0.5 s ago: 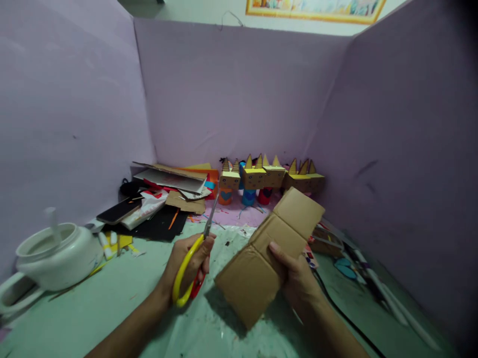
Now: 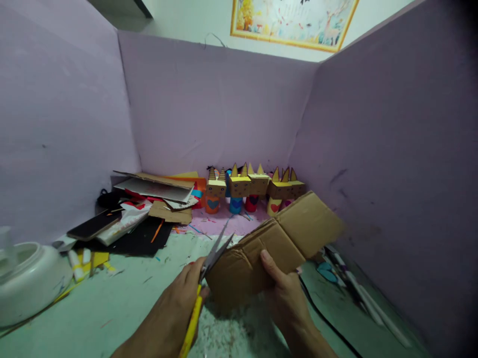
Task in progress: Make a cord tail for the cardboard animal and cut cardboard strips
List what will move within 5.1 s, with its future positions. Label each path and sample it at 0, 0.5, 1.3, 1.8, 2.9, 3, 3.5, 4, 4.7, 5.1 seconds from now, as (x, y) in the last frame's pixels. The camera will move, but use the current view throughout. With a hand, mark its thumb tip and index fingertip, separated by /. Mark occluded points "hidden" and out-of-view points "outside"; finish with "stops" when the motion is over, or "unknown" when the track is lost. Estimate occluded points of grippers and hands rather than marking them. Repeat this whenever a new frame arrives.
scissors with red and yellow handles: (202, 283) (206, 281) (205, 287) (213, 280) (220, 268) (221, 268) (182, 245) (171, 253) (198, 264) (197, 264)
creased brown cardboard strip: (273, 251) (279, 250) (282, 248) (281, 247) (274, 245) (275, 247) (255, 266) (255, 262) (230, 287) (230, 289)
left hand: (200, 286)/(208, 257) (192, 291)/(211, 254) (187, 293)/(214, 254) (193, 286)/(219, 255) (200, 276)/(220, 247) (202, 277)/(220, 249) (179, 246)/(182, 242) (182, 251)/(173, 248) (215, 270)/(210, 255) (218, 269)/(209, 254)
right hand: (266, 251)/(269, 235) (258, 262)/(254, 243) (255, 265)/(251, 247) (255, 262)/(246, 251) (249, 258)/(240, 253) (247, 259)/(242, 253) (261, 247)/(260, 236) (257, 254)/(256, 240) (235, 290)/(221, 265) (234, 287)/(223, 263)

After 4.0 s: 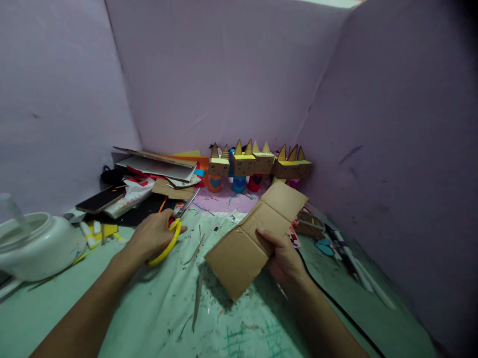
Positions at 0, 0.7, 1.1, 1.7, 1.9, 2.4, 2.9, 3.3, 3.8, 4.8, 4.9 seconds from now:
scissors with red and yellow handles: (175, 227) (200, 236) (199, 236) (204, 243) (201, 242) (196, 234) (192, 229) (185, 224) (186, 222) (197, 234) (197, 235)
creased brown cardboard strip: (255, 236) (231, 256) (231, 258) (234, 257) (234, 256) (228, 258) (225, 266) (221, 253) (236, 236) stops
left hand: (185, 225)/(177, 222) (217, 242)/(212, 228) (219, 241)/(211, 227) (219, 254)/(217, 235) (219, 256)/(218, 234) (219, 239)/(209, 225) (214, 233)/(203, 221) (203, 221)/(194, 213) (203, 210)/(193, 209) (217, 237)/(209, 225) (216, 232)/(210, 224)
right hand: (258, 228)/(258, 216) (236, 258)/(223, 237) (235, 256)/(224, 235) (237, 252)/(228, 232) (240, 254)/(226, 229) (230, 266)/(220, 239) (225, 270)/(214, 245) (225, 277)/(212, 261) (235, 248)/(228, 240) (247, 230)/(240, 236) (242, 238)/(236, 235)

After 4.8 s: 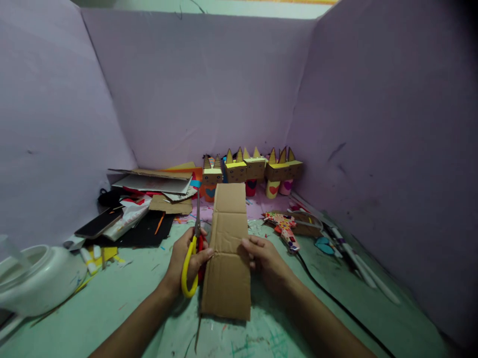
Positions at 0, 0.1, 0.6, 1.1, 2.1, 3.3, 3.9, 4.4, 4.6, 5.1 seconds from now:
scissors with red and yellow handles: (195, 249) (195, 250) (180, 240) (166, 242) (197, 254) (181, 245) (172, 252) (166, 256) stops
creased brown cardboard strip: (228, 244) (230, 246) (233, 249) (228, 260) (225, 268) (242, 260) (245, 289) (245, 291) (247, 290) (267, 279)
left hand: (215, 250)/(206, 238) (214, 245)/(207, 238) (184, 238)/(182, 235) (174, 243)/(167, 238) (213, 261)/(208, 242) (183, 246)/(183, 238) (177, 251)/(178, 240) (203, 317)/(196, 278) (204, 295)/(200, 264) (264, 280)/(257, 249)
right hand: (242, 240)/(237, 246) (239, 249)/(234, 246) (240, 253)/(234, 249) (236, 268)/(227, 255) (232, 259)/(227, 253) (260, 243)/(259, 239) (274, 288)/(270, 283) (277, 303)/(266, 279) (276, 304)/(271, 263) (277, 315)/(271, 271)

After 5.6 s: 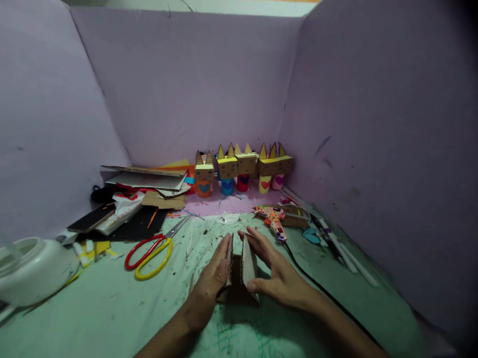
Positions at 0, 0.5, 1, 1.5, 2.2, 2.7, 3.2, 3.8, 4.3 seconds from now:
creased brown cardboard strip: (239, 273) (239, 271) (240, 274) (239, 271) (240, 249) (238, 233) (232, 231) (226, 239) (227, 242)
left hand: (228, 256)/(229, 235) (229, 257)/(230, 236) (230, 259)/(230, 237) (230, 260)/(229, 239) (196, 241)/(204, 230) (165, 117)/(142, 91) outside/(130, 22) (221, 248)/(220, 222) (228, 260)/(222, 222)
right hand: (246, 286)/(244, 232) (242, 296)/(241, 235) (241, 306)/(240, 234) (231, 300)/(232, 237) (249, 244)/(248, 219) (251, 215)/(247, 203) (249, 214)/(245, 201) (229, 241)/(234, 208) (218, 263)/(233, 208)

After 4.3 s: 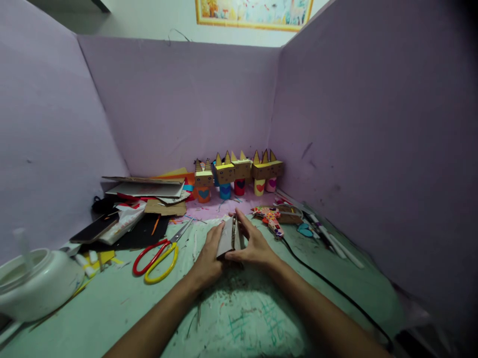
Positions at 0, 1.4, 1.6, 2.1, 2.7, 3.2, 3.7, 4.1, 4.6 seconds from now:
creased brown cardboard strip: (232, 240) (215, 267) (217, 267) (227, 266) (229, 271) (239, 236) (244, 245) (263, 246) (249, 244)
left hand: (234, 257)/(226, 223) (195, 216)/(205, 216) (197, 215)/(207, 214) (212, 220)/(218, 222) (222, 231)/(222, 237) (228, 237)/(227, 241) (240, 258)/(241, 256) (237, 280)/(256, 285) (237, 257)/(238, 267)
right hand: (226, 258)/(235, 208) (289, 319)/(229, 310) (250, 230)/(243, 234) (229, 239)/(230, 245) (245, 217)/(236, 242) (243, 223)/(241, 221) (255, 215)/(248, 217) (256, 212)/(253, 222) (257, 214)/(252, 215)

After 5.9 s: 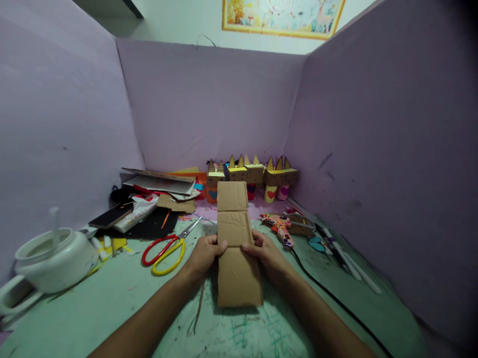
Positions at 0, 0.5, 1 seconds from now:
creased brown cardboard strip: (236, 237) (239, 234) (243, 290)
left hand: (234, 243)/(234, 244) (236, 245)/(237, 246) (213, 287)/(221, 287)
right hand: (242, 246)/(238, 233) (241, 247)/(240, 232) (269, 339)/(257, 326)

